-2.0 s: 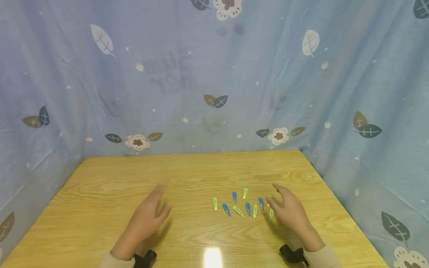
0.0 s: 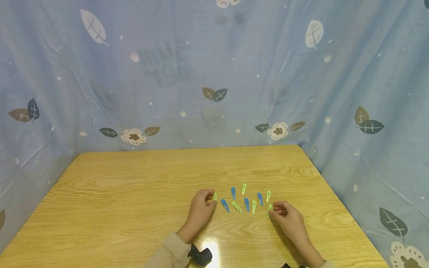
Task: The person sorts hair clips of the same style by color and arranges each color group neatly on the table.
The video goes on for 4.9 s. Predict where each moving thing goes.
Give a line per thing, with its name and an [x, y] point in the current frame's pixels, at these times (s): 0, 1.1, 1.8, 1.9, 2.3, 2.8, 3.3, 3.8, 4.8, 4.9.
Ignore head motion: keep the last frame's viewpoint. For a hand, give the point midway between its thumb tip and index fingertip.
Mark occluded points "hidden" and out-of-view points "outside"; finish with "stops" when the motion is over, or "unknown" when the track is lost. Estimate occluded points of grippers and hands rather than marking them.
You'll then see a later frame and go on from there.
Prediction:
green snap hair clip: [215, 197] [215, 196] [215, 196] [215, 196] [214, 195] [212, 195] [212, 195] [211, 193] [206, 188] [204, 186]
left hand: [216, 198] [217, 200] [215, 200] [215, 200] [215, 197] [207, 190] [212, 193] [214, 195] [208, 190] [206, 188]

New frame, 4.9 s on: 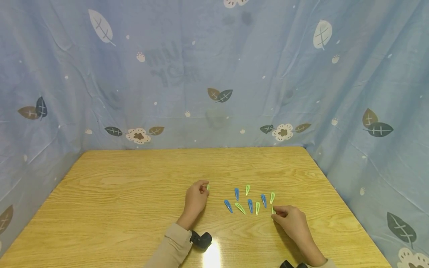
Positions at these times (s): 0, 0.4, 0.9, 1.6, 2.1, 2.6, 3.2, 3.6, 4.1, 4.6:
green snap hair clip: [208, 187] [197, 178] [194, 170] stops
green snap hair clip: [273, 211] [273, 211] [273, 211] [273, 211] [273, 211] [273, 211] [273, 212] [269, 209] [251, 196] [224, 181]
left hand: [210, 188] [198, 179] [195, 171] stops
right hand: [276, 216] [275, 215] [275, 215] [275, 215] [275, 215] [275, 214] [276, 215] [271, 211] [253, 196] [225, 181]

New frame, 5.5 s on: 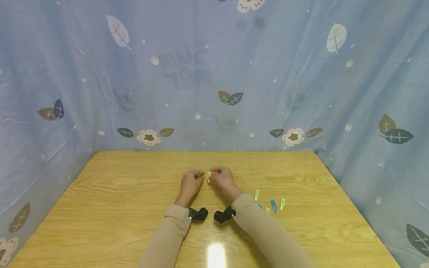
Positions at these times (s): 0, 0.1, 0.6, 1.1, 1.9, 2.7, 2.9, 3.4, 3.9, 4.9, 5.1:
right hand: [210, 175] [210, 175] [210, 176] [210, 177] [212, 177] [230, 181] [236, 183] [257, 189] [279, 190] [287, 199] [286, 199]

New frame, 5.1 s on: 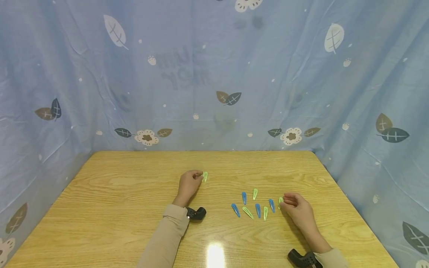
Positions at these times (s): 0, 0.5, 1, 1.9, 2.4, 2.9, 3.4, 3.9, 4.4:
green snap hair clip: [280, 202] [281, 201] [281, 200] [278, 195] [274, 192] [260, 189] [240, 186] [227, 182] [216, 177]
right hand: [284, 199] [282, 201] [282, 203] [282, 196] [277, 192] [262, 188] [242, 187] [229, 183] [217, 177]

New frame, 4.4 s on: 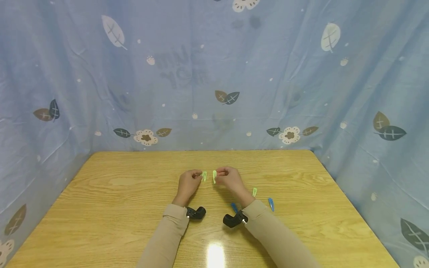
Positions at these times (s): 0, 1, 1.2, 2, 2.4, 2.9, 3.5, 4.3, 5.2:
right hand: [216, 176] [211, 175] [211, 176] [211, 176] [211, 175] [213, 176] [231, 180] [263, 199] [269, 213]

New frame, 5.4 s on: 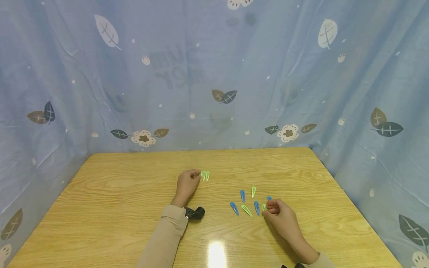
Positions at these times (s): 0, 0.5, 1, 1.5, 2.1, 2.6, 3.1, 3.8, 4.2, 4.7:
green snap hair clip: [264, 208] [265, 208] [265, 208] [262, 203] [249, 194] [232, 184] [220, 178] [213, 174] stops
right hand: [267, 210] [268, 211] [268, 211] [265, 204] [251, 195] [234, 184] [222, 179] [214, 173] stops

